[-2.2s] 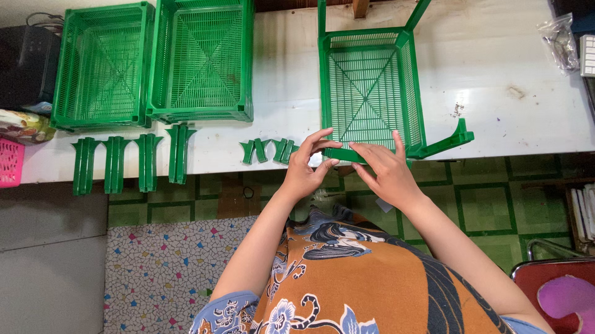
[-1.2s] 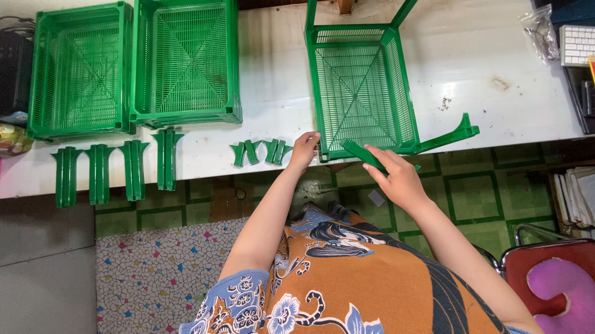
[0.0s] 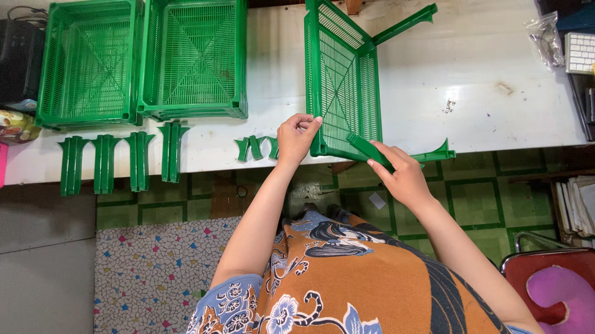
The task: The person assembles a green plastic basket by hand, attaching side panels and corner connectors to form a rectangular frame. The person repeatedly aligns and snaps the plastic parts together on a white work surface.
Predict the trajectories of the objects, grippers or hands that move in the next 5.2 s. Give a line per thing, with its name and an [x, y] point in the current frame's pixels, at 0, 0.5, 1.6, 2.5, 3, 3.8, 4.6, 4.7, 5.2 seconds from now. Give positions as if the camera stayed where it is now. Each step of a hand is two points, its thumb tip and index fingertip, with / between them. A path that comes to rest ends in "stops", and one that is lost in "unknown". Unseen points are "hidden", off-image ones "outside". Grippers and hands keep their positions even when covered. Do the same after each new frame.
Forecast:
green plastic basket with corner posts: [342, 85] [330, 89] [331, 80] [322, 65] [315, 68] [299, 56] [298, 11] [299, 10] [305, 16]
long green plastic corner post: [380, 156] [379, 157] [380, 160] [373, 160] [372, 162] [373, 168] [372, 165] [372, 164] [372, 160]
left hand: [320, 120]/[312, 121] [327, 119]/[317, 120] [331, 110]/[319, 86] [321, 121]/[339, 92] [329, 133]/[348, 98] [328, 145]/[344, 96] [331, 153]/[347, 101] [330, 152]/[346, 100] [346, 153]/[348, 106]
right hand: [371, 163]/[372, 142] [370, 164]/[371, 144] [373, 169]/[372, 148] [362, 170]/[358, 151] [360, 174]/[358, 152] [353, 177]/[359, 155] [352, 179]/[350, 152] [351, 179]/[348, 152] [349, 171]/[346, 147]

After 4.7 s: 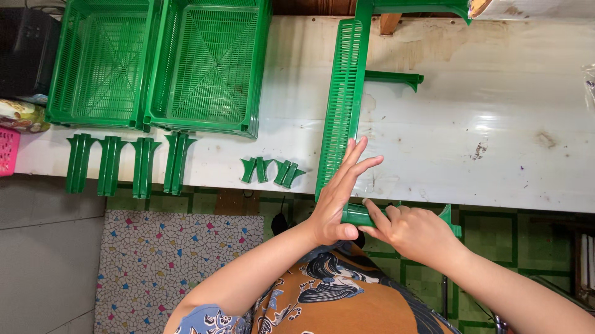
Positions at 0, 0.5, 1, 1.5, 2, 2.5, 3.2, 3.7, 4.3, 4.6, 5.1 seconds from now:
green plastic basket with corner posts: [343, 111] [343, 110] [351, 115] [352, 114] [345, 117] [328, 114] [332, 123] [361, 126] [370, 128] [376, 133] [376, 133]
long green plastic corner post: [395, 219] [405, 231] [425, 257] [440, 315] [409, 275] [361, 260] [324, 226] [315, 186] [311, 199] [314, 207] [314, 207]
pair of short green connectors: [256, 169] [256, 169] [256, 169] [256, 169] [256, 169] [256, 169] [256, 169] [256, 169] [256, 169] [256, 169] [268, 168]
left hand: [353, 230]/[378, 158] [371, 224]/[379, 162] [378, 237]/[391, 188] [361, 209]/[384, 174] [340, 200]/[349, 174] [323, 191]/[322, 172] [311, 180]/[306, 163] [313, 176]/[309, 163] [322, 186]/[315, 173] [312, 191]/[306, 163] [290, 184]/[287, 162]
right hand: [370, 231]/[370, 199] [369, 222]/[368, 195] [365, 214]/[379, 196] [378, 211]/[381, 192] [478, 160]/[473, 156] [397, 193]/[403, 177] [444, 178]/[437, 166] [462, 168]/[462, 156] [455, 177]/[463, 159] [425, 185]/[434, 166] [310, 215]/[300, 203]

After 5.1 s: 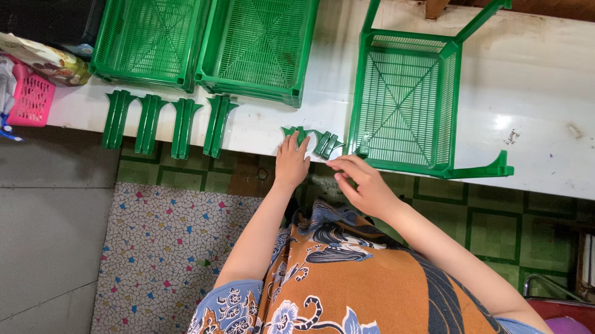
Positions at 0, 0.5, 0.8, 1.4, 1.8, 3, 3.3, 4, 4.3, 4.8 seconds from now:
green slotted plastic basket: [152, 26] [152, 26] [152, 26] [152, 26] [152, 26] [152, 26] [152, 26] [146, 34] [132, 31] [150, 24]
pair of short green connectors: [296, 135] [304, 141] [307, 140] [296, 137] [293, 141] [338, 150] stops
pair of short green connectors: [326, 144] [338, 145] [341, 144] [328, 137] [323, 140] [367, 154] stops
left hand: [307, 159]/[307, 136] [306, 162]/[316, 147] [304, 163]/[314, 146] [300, 161]/[302, 144] [294, 161]/[289, 135] [189, 116]/[172, 115] [161, 97]/[138, 97] [148, 94]/[142, 86] [139, 93]/[132, 84] [145, 105]/[137, 92]
right hand: [339, 179]/[331, 166] [325, 182]/[324, 152] [330, 182]/[327, 152] [319, 175]/[315, 146] [310, 173]/[305, 141] [227, 128]/[233, 103] [224, 111]/[244, 86] [222, 101]/[244, 86] [219, 101]/[238, 83] [245, 110]/[260, 90]

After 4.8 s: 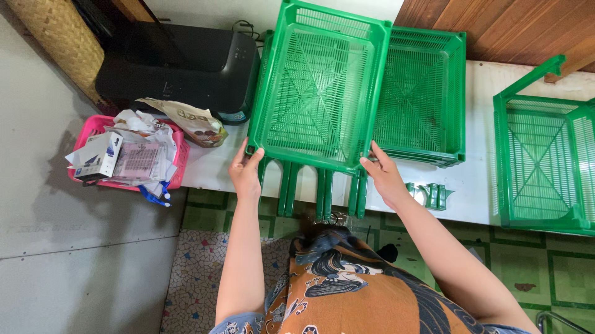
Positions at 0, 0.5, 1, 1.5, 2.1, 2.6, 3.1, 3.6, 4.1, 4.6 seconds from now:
green slotted plastic basket: [319, 88] [441, 126] [585, 152] outside outside outside outside outside stops
left hand: [260, 151]/[249, 136] [340, 182]/[329, 165] [414, 185]/[413, 172] [467, 193]/[461, 178] [483, 192]/[476, 173] [495, 202]/[486, 184] [513, 209]/[497, 190] [505, 208]/[487, 187] [491, 204]/[479, 186] [488, 203]/[474, 186]
right hand: [360, 159]/[369, 138] [457, 198]/[471, 190] [572, 232]/[587, 223] outside outside outside outside outside outside outside

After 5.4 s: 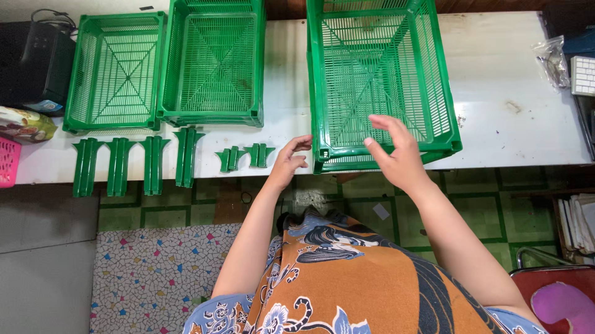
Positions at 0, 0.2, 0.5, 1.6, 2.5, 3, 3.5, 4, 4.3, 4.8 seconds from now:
green plastic basket with corner posts: [359, 109] [359, 109] [359, 109] [320, 94] [315, 77] [312, 80] [310, 82] stops
long green plastic corner post: hidden hidden hidden [339, 140] [355, 154] [355, 156] [353, 157] [352, 159] stops
green slotted plastic basket: [381, 74] [381, 74] [382, 71] [396, 76] [410, 82] [408, 86] stops
left hand: [305, 161]/[311, 136] [320, 175]/[315, 145] [315, 170]/[318, 146] [325, 155]/[343, 125] [359, 176]/[394, 135] [397, 169]/[384, 146] [398, 167]/[375, 153] [396, 171]/[374, 156] stops
right hand: [368, 141]/[371, 118] [335, 150]/[337, 122] [318, 144]/[329, 115] [369, 121]/[370, 92] [433, 142]/[423, 116] [426, 137]/[418, 114] [420, 129]/[416, 112] [419, 127]/[407, 114] [419, 124]/[407, 109] [416, 127]/[403, 116]

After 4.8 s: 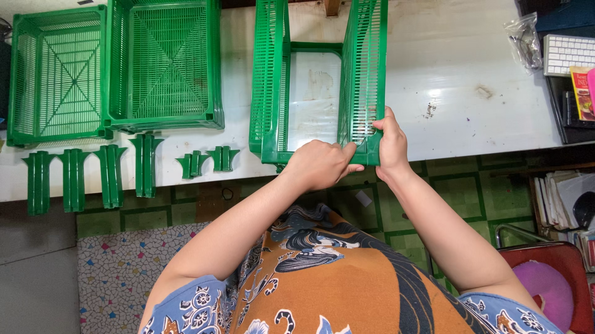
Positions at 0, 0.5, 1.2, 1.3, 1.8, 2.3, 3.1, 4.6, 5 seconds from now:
green plastic basket with corner posts: [271, 80] [270, 79] [271, 77] [271, 77] [273, 72] [277, 69] [314, 67] [326, 55] [340, 54]
long green plastic corner post: [315, 158] [315, 158] [315, 155] [316, 154] [322, 146] [308, 148] [263, 142] [239, 83] [238, 42]
green slotted plastic basket: [364, 77] [363, 77] [364, 76] [363, 75] [364, 70] [367, 75] [370, 126] [349, 128] [329, 122]
left hand: [361, 168]/[338, 156] [362, 167]/[341, 154] [363, 160]/[345, 138] [355, 141]/[341, 113] [285, 107]/[265, 82] [273, 109]/[269, 89] [270, 79]/[279, 57] [255, 142]/[277, 116] [240, 95]/[256, 81]
right hand: [381, 119]/[369, 107] [379, 121]/[368, 107] [379, 119]/[368, 105] [378, 114]/[367, 101] [380, 72]/[373, 68] [375, 84]/[368, 82] [345, 136]/[349, 140] [448, 93]/[451, 75] [428, 126]/[440, 102]

